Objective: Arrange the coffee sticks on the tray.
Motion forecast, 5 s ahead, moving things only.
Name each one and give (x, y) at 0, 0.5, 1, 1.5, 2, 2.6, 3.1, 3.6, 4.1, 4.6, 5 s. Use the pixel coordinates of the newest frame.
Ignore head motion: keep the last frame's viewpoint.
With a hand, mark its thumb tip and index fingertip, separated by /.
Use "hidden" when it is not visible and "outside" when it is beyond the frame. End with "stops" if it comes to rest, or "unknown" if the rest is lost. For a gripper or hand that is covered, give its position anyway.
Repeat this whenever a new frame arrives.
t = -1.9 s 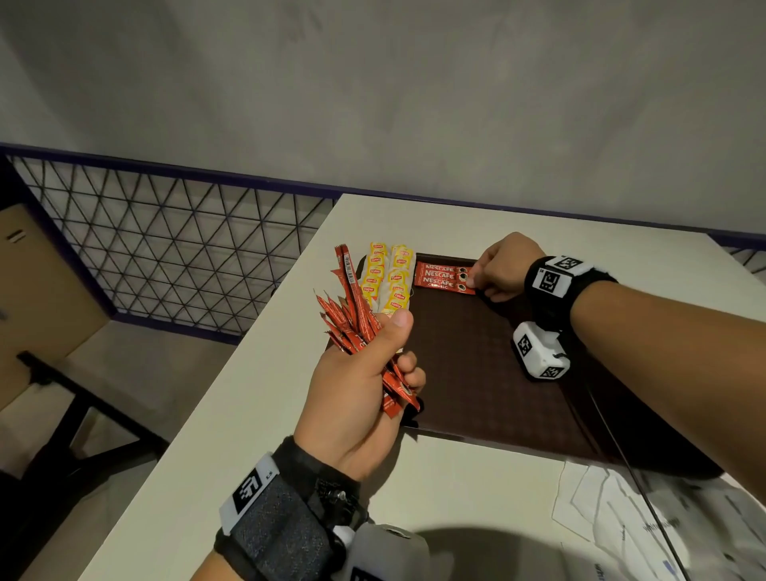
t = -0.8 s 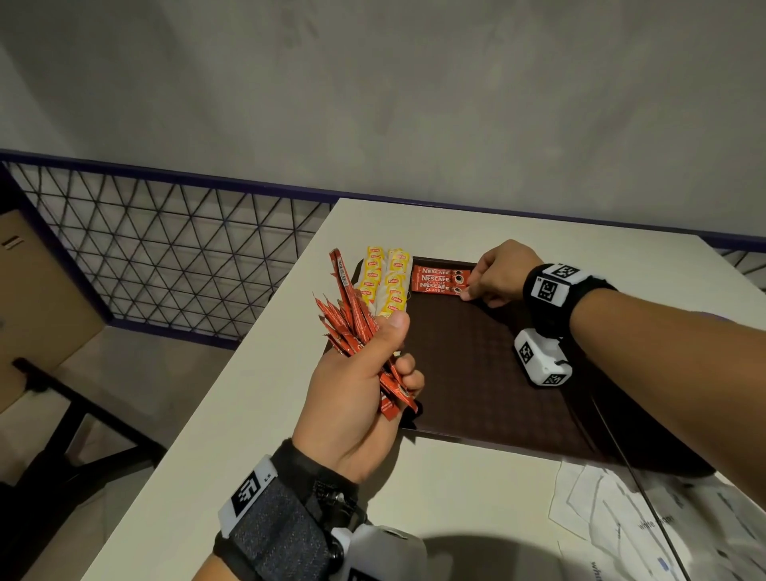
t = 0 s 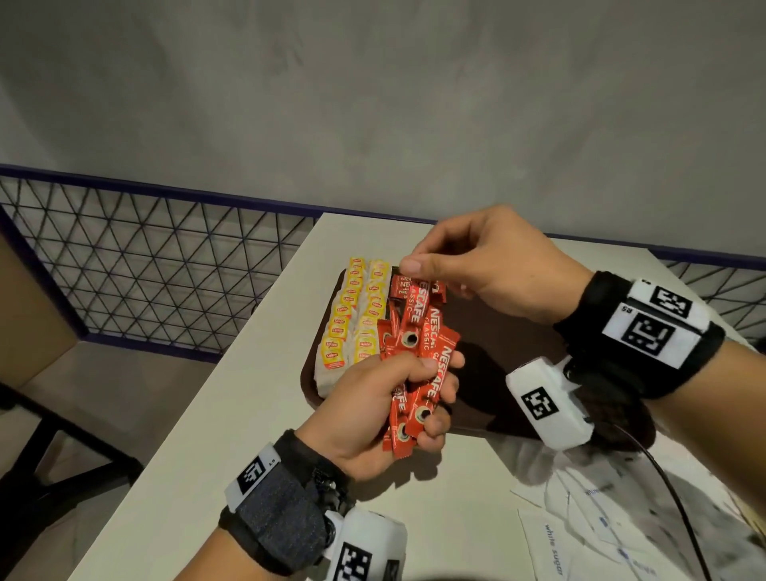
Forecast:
bunch of red coffee sticks: (413, 371) (355, 342) (353, 340) (345, 335) (340, 333) (341, 333) (362, 347) (390, 359) (380, 351) (365, 347) (360, 338)
red Nescafe coffee stick: (415, 309) (450, 321) (396, 329) (415, 273) (413, 296) (414, 302) stops
red Nescafe coffee stick: hidden hidden hidden hidden hidden hidden hidden (442, 368) (469, 371) (450, 326) (443, 331)
left hand: (441, 369)/(468, 363) (385, 308)/(395, 309) (417, 340)/(409, 328) (387, 317)/(375, 331) (387, 320)/(375, 326) (391, 321)/(379, 328) (388, 339)/(398, 313) (436, 351)/(436, 344) (417, 319)/(422, 335) (396, 328)/(402, 328) (392, 325)/(395, 325)
right hand: (405, 263)/(415, 269) (455, 286)/(447, 284) (420, 368)/(435, 337) (443, 286)/(442, 279) (436, 301)/(432, 294) (435, 301)/(433, 295) (430, 264)/(433, 270) (436, 331)/(439, 327) (444, 338)/(434, 299) (468, 338)/(468, 323) (470, 327)/(459, 321)

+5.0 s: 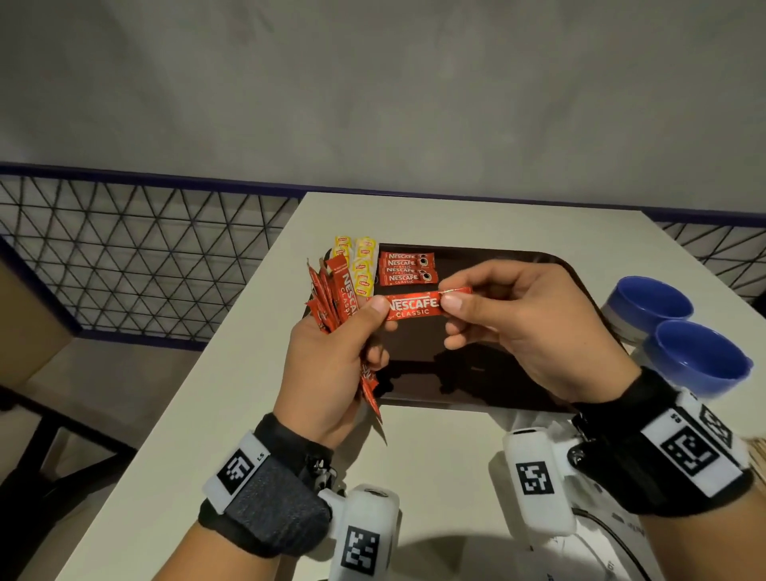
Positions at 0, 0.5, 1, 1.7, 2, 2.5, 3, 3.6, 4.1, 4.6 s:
bunch of red coffee sticks: (342, 317) (347, 323) (341, 322) (344, 324) (342, 324) (343, 324) (367, 325) (347, 334) (347, 325) (335, 326)
red Nescafe coffee stick: (419, 304) (404, 249) (399, 281) (401, 284) stops
red Nescafe coffee stick: hidden hidden hidden hidden hidden hidden (431, 486) (437, 492) (456, 316) (409, 305)
left hand: (375, 302)/(378, 303) (383, 296)/(374, 309) (379, 301)/(371, 302) (380, 302)/(372, 300) (379, 299)/(371, 298) (377, 299)/(373, 294) (394, 316)/(409, 300) (377, 331)/(372, 317) (398, 299)/(388, 305) (384, 311)/(359, 315)
right hand: (454, 300)/(444, 294) (443, 248)/(436, 246) (426, 281)/(427, 277) (438, 271)/(439, 274) (443, 263)/(443, 267) (444, 257)/(443, 260) (417, 268)/(408, 264) (454, 498)/(432, 461) (458, 332)/(451, 335) (442, 315)/(440, 300)

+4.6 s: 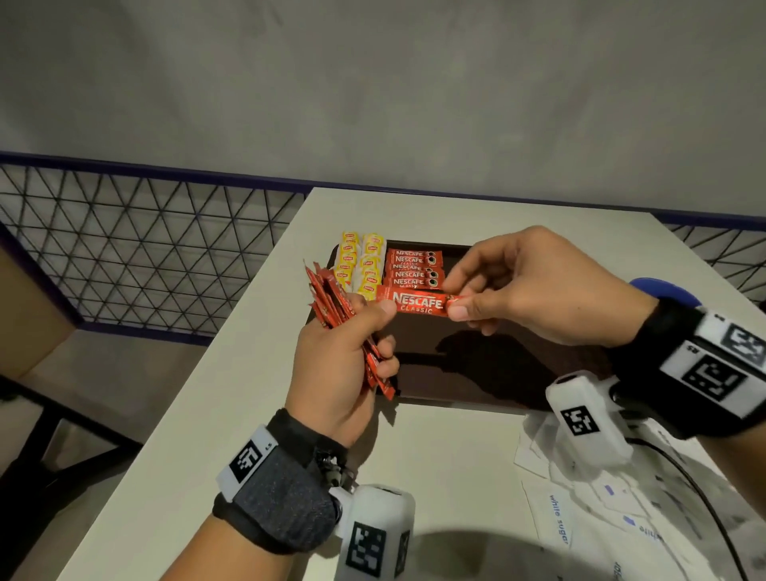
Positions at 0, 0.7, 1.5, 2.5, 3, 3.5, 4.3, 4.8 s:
bunch of red coffee sticks: (346, 322) (342, 325) (345, 325) (386, 334) (381, 332) (360, 320) (348, 329) (350, 329)
red Nescafe coffee stick: (421, 302) (411, 286) (411, 290) stops
red Nescafe coffee stick: hidden hidden hidden (417, 312) (424, 319) (440, 301) (416, 296) (412, 297)
left hand: (395, 308)/(370, 311) (376, 293)/(368, 298) (382, 293)/(371, 304) (421, 313)/(432, 301) (420, 312)/(424, 319) (401, 309)/(397, 310) (345, 278)/(367, 285) (352, 278)/(372, 283)
right hand: (454, 312)/(453, 297) (429, 290)/(431, 283) (429, 293)/(435, 283) (439, 323)/(445, 307) (447, 340)/(451, 333) (488, 300)/(482, 288) (446, 296)/(442, 292) (436, 297)/(435, 294)

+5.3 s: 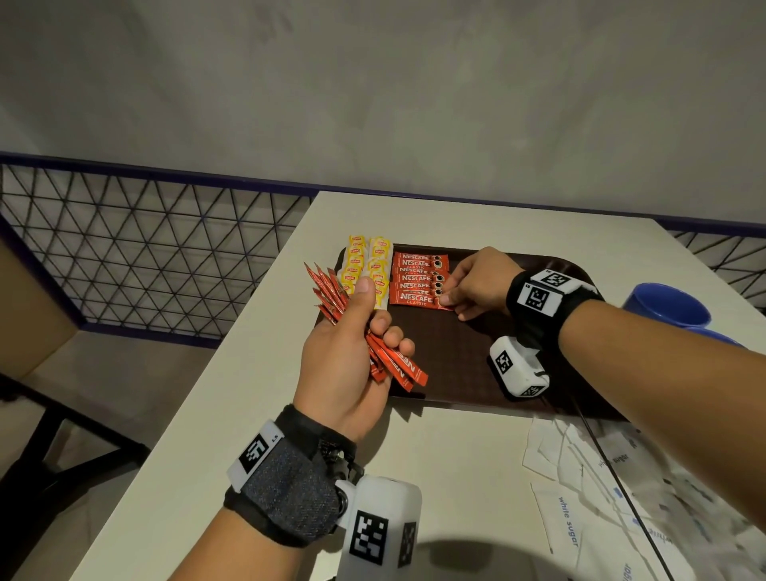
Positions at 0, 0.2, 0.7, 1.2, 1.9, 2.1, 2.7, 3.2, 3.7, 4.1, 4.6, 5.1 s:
bunch of red coffee sticks: (363, 331) (363, 330) (367, 328) (357, 311) (379, 322) (389, 324) (377, 311) (343, 308) (346, 308) (347, 307) (346, 307) (353, 317)
red Nescafe coffee stick: hidden hidden hidden (430, 318) (476, 305) (498, 321) (449, 312) (436, 281) (421, 305) stops
left hand: (369, 278)/(378, 294) (368, 277)/(381, 289) (373, 284)/(389, 287) (386, 289)/(406, 285) (417, 298)/(416, 296) (410, 292)/(417, 298) (415, 310)/(417, 317) (383, 289)/(375, 310) (386, 292)/(378, 307) (386, 291)/(382, 301) (387, 291)/(384, 296) (379, 317)/(383, 304)
right hand: (443, 301)/(445, 296) (441, 299)/(446, 295) (429, 274)/(445, 279) (456, 343)/(452, 322) (496, 286)/(501, 279) (491, 299)/(492, 263) (480, 311)/(481, 300) (475, 281)/(470, 272) (451, 301)/(445, 295) (448, 310)/(450, 305) (451, 312)/(453, 305) (451, 299)/(459, 295)

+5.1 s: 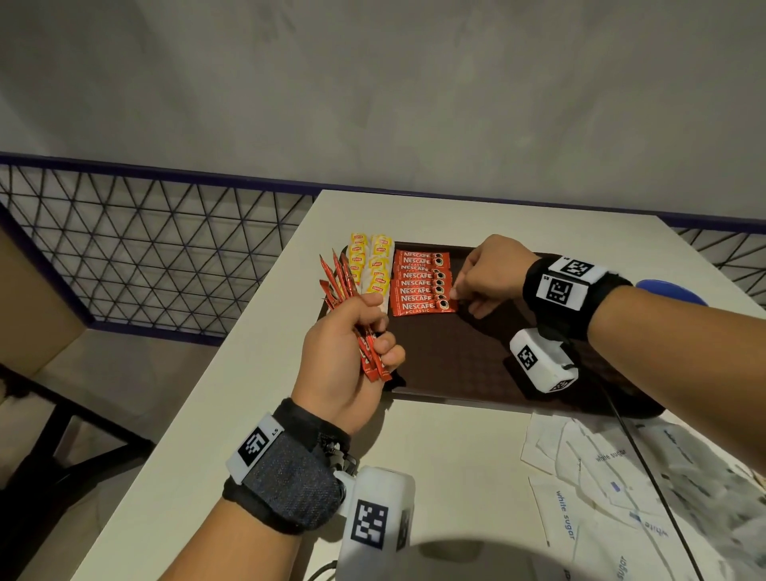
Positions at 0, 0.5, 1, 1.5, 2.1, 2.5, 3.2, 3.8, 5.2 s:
bunch of red coffee sticks: (353, 314) (404, 320) (387, 309) (357, 295) (348, 291) (355, 312) stops
red Nescafe coffee stick: hidden (432, 348) (438, 333) (458, 302) (438, 288) (427, 308) (423, 313) (426, 317) (428, 329)
left hand: (378, 313)/(382, 301) (440, 327)/(457, 320) (419, 293)/(445, 311) (421, 324)/(388, 332) (392, 280)/(388, 314) (357, 280)/(378, 290) stops
right hand: (451, 296)/(459, 292) (442, 281)/(447, 251) (466, 310)/(462, 285) (502, 289)/(489, 280) (467, 278)/(463, 271) (452, 300)/(445, 297) (442, 314)/(449, 304) (448, 311)/(457, 304) (420, 324)/(429, 315)

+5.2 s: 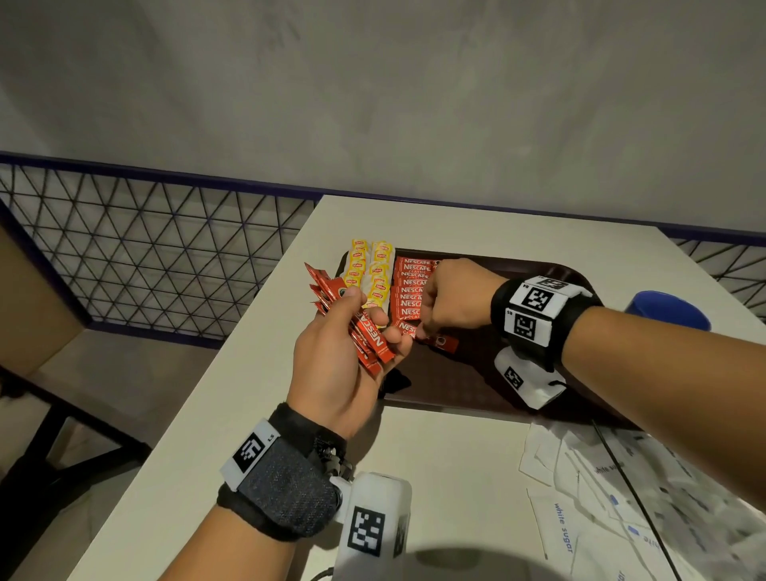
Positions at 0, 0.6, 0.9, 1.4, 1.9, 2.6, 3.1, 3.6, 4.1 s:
bunch of red coffee sticks: (354, 319) (353, 320) (351, 319) (350, 319) (351, 320) (352, 320) (352, 319) (394, 320) (350, 315)
red Nescafe coffee stick: (427, 337) (430, 341) (422, 319) (417, 314) (418, 319) stops
red Nescafe coffee stick: hidden hidden hidden hidden hidden hidden hidden (424, 344) (433, 302)
left hand: (358, 290)/(376, 292) (358, 289)/(374, 296) (355, 290)/(373, 294) (354, 290)/(372, 295) (356, 290)/(374, 295) (357, 288)/(375, 295) (369, 296)/(375, 302) (428, 320)/(436, 314) (410, 312)/(381, 327)
right hand: (419, 332)/(428, 322) (438, 353)/(430, 335) (427, 328)/(431, 310) (424, 324)/(434, 309) (425, 327)/(439, 313) (461, 292)/(455, 301) (468, 275)/(463, 280) (433, 290)/(429, 278) (474, 300)/(465, 290)

